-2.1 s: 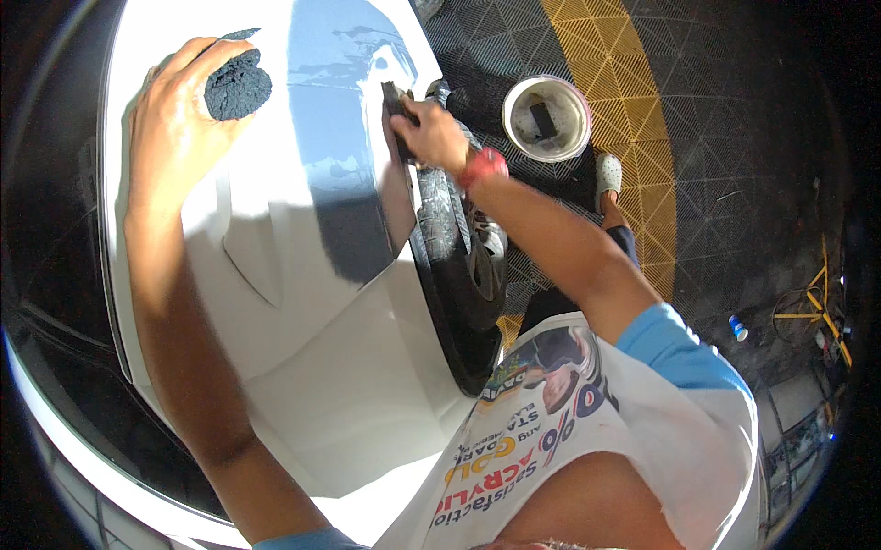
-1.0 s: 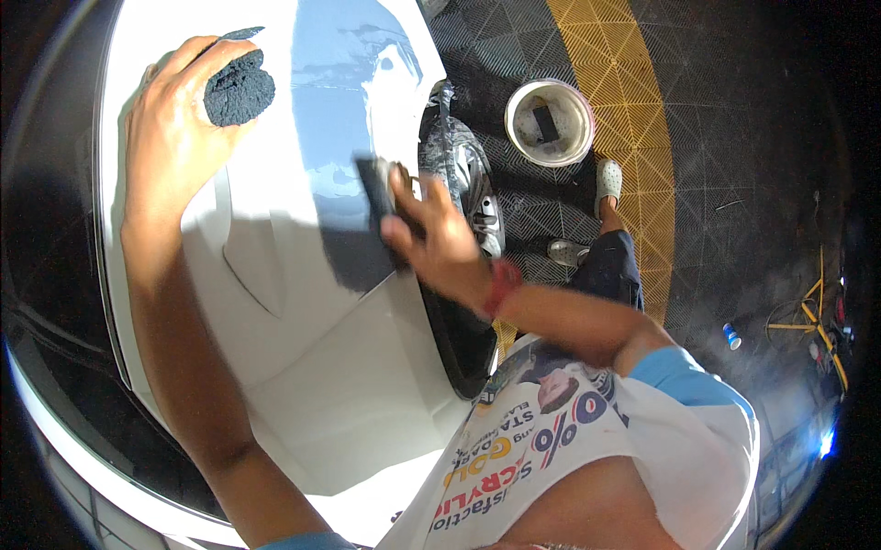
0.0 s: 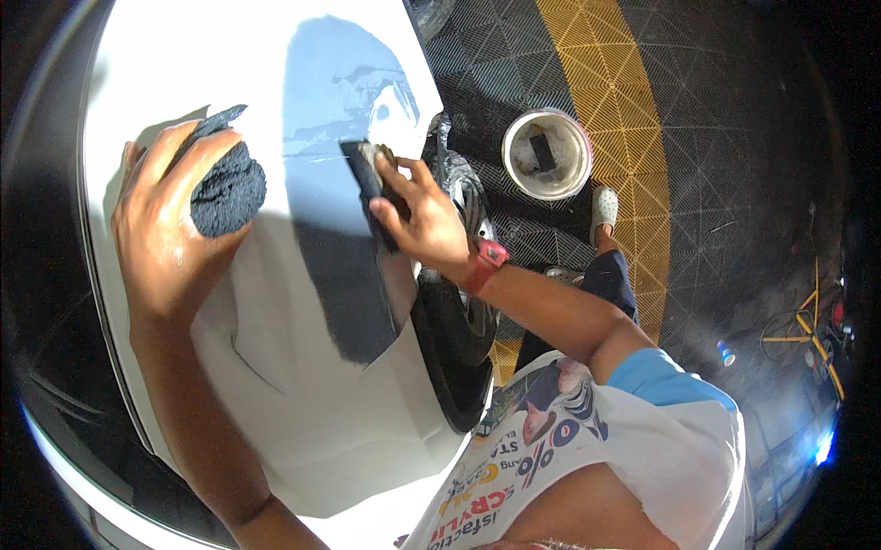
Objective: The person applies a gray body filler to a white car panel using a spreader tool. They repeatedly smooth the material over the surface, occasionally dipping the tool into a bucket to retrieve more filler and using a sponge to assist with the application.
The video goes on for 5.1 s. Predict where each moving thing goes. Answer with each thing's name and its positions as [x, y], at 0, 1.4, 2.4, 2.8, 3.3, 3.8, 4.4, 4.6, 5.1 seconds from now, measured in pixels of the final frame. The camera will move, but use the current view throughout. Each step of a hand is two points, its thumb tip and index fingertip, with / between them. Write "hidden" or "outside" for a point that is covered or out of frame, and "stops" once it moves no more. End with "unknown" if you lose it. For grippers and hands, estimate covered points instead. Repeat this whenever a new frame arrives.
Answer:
dark gray sponge cloth: [226, 190] [219, 217] [289, 132] [669, 251] [723, 319] [727, 395] [716, 386] [710, 401] [709, 413]
black sanding block (spreader): [373, 186] [415, 140] [506, 246] [698, 215] [747, 308] [755, 389] [744, 375] [736, 401] [728, 412]
left hand: [220, 205]/[223, 136] [231, 231]/[237, 164] [288, 151]/[277, 96] [681, 297]/[656, 199] [438, 293]/[399, 242] [420, 163]/[403, 114] [413, 192]/[393, 132] [408, 232]/[384, 173] [422, 285]/[395, 233]
right hand: [375, 190]/[384, 147] [410, 146]/[422, 124] [507, 261]/[504, 220] [715, 229]/[679, 194] [753, 320]/[741, 304] [749, 410]/[747, 390] [738, 400]/[735, 376] [731, 421]/[731, 397] [722, 429]/[723, 408]

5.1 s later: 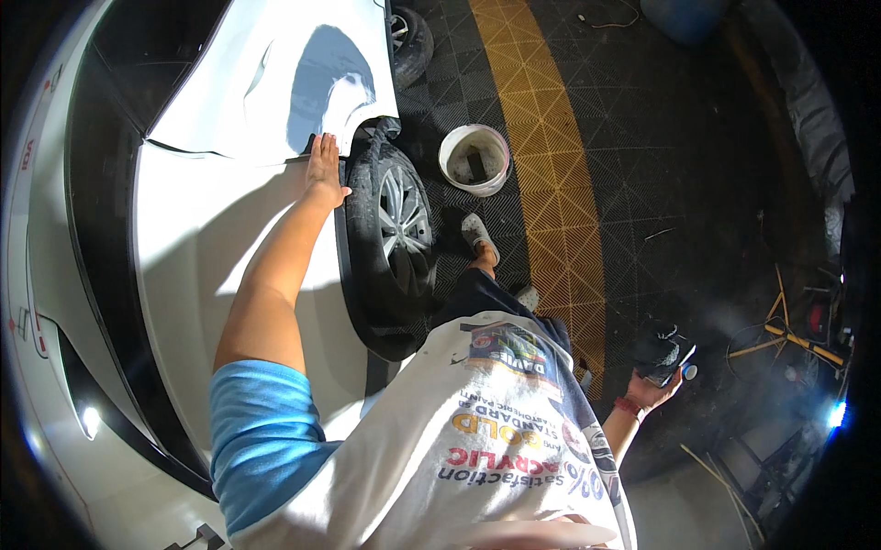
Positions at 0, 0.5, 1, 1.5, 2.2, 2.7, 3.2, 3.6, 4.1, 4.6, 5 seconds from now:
dark gray sponge cloth: [658, 357] [647, 329] [635, 282] [640, 308] [585, 320] [431, 332] [415, 350] [423, 340] hidden hidden hidden
black sanding block (spreader): [683, 351] [675, 315] [665, 259] [673, 298] [602, 303] [445, 318] [393, 330] [395, 331] [419, 317] [428, 343] [421, 343]
left hand: [347, 189]/[336, 144] [359, 151]/[351, 112] [365, 139]/[368, 107] [346, 146]/[358, 117] [506, 282]/[518, 261] [410, 313]/[431, 306] [378, 309]/[401, 307] [376, 302]/[404, 295] [395, 315]/[407, 309] [407, 341]/[413, 335] [401, 335]/[411, 335]
right hand: [681, 369]/[675, 350] [677, 333]/[668, 317] [669, 281]/[657, 265] [675, 320]/[664, 299] [608, 312]/[596, 297] [432, 312]/[438, 294] [394, 347]/[390, 329] [394, 324]/[383, 303] [306, 194]/[328, 162] [351, 101]/[359, 106] [325, 127]/[349, 128]

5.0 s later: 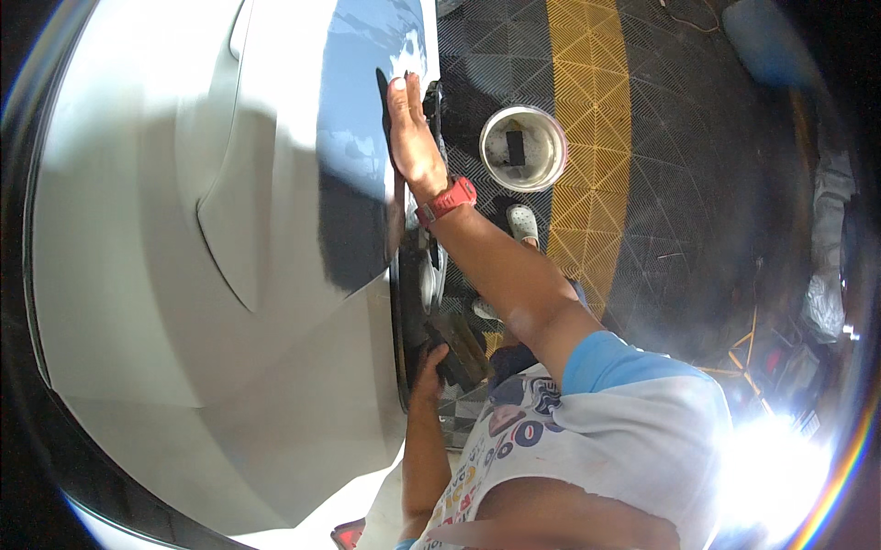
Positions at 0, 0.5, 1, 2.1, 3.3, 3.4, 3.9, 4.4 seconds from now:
dark gray sponge cloth: hidden hidden hidden hidden hidden hidden [450, 242] [341, 82]
black sanding block (spreader): [458, 349] [460, 368] [470, 352] [482, 366] [467, 316] [470, 308] [473, 85] [401, 190]
left hand: [442, 346]/[442, 333] [443, 348]/[442, 328] [451, 350]/[444, 335] [466, 364]/[457, 351] [437, 256]/[480, 249] [437, 240]/[484, 233] [498, 221]/[466, 222] [336, 77]/[348, 41]
right hand: [396, 84]/[413, 78] [367, 228]/[402, 160] [418, 22]/[401, 37] [415, 46]/[400, 44] [512, 344]/[484, 325] [513, 334]/[493, 312] [463, 90]/[473, 86] [391, 212]/[412, 149]

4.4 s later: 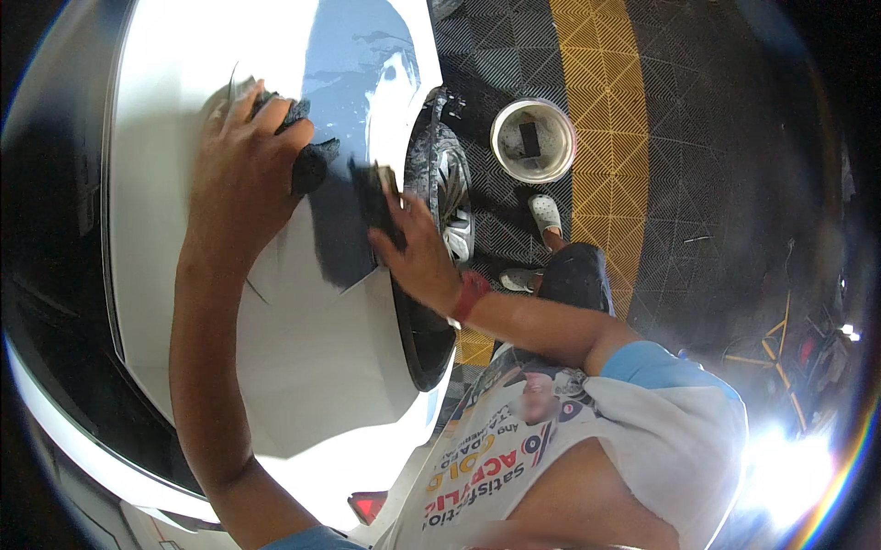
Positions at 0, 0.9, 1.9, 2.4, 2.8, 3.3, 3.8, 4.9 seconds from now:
dark gray sponge cloth: [300, 154] [307, 133] [311, 111] [304, 118] [312, 128] [320, 156] [324, 152] [326, 149]
black sanding block (spreader): [381, 203] [372, 151] [415, 80] [408, 87] [407, 102] [393, 148] [383, 221] [405, 132]
left hand: [299, 149]/[296, 128] [287, 138]/[312, 120] [301, 127]/[320, 116] [301, 133]/[326, 117] [307, 144]/[312, 141] [310, 163]/[321, 139] [301, 166]/[312, 144] [310, 161]/[319, 138]
right hand: [376, 221]/[387, 170] [370, 165]/[385, 130] [401, 94]/[414, 90] [398, 93]/[409, 92] [395, 117]/[408, 108] [387, 169]/[403, 142] [372, 241]/[388, 196] [395, 147]/[412, 126]

